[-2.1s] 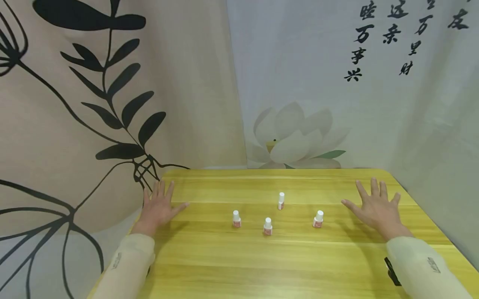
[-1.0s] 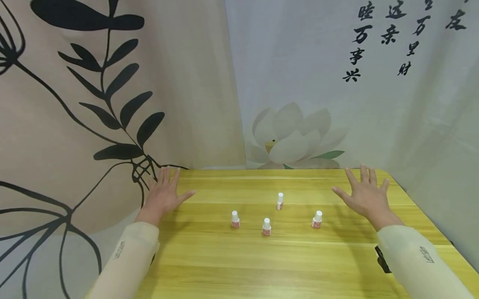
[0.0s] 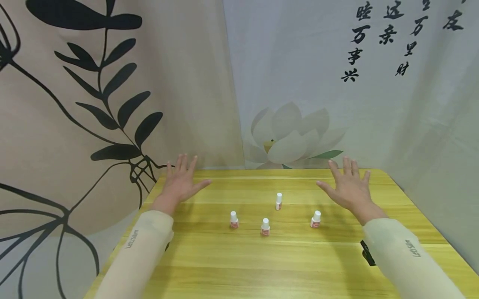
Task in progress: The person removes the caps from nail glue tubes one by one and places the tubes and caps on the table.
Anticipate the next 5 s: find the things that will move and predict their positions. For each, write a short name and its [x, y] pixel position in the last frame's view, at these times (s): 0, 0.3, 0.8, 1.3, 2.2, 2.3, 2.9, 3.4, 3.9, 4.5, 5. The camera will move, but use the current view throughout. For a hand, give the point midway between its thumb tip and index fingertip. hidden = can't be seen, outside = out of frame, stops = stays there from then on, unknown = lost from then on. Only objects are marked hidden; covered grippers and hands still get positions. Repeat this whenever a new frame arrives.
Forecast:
left hand: [199, 168] [205, 166] [219, 166] [231, 166] [258, 170] [260, 170] [269, 174] [273, 183] [275, 188] [277, 192] [277, 196]
right hand: [319, 171] [314, 170] [302, 170] unknown

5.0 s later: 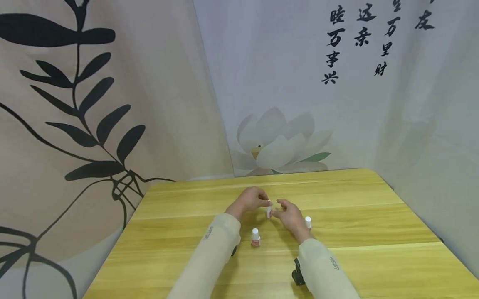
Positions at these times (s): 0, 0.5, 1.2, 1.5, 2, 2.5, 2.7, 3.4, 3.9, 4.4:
right hand: [269, 205] [266, 208] [264, 210] stops

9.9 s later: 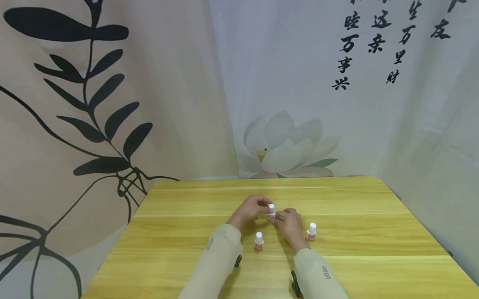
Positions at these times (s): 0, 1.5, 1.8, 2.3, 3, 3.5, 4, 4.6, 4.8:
white glue cap with brush: [272, 207] [273, 204] [271, 202] [269, 201] [265, 201] [264, 202] [263, 202] stops
left hand: [269, 207] [270, 204] [268, 202] [265, 201] [262, 202] [260, 203] [258, 203] stops

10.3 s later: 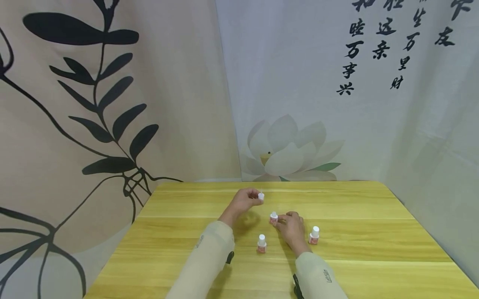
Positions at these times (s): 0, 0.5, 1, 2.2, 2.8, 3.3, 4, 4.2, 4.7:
white glue cap with brush: [261, 196] [255, 192] [246, 191] [236, 203] [236, 209] [235, 212] stops
left hand: [258, 199] [252, 195] [243, 194] [233, 205] [232, 211] [231, 214] [231, 217] [229, 217] [219, 212]
right hand: [271, 221] [271, 221] [272, 221] [271, 221] [271, 221] [271, 221] [271, 222] [271, 221] [276, 207]

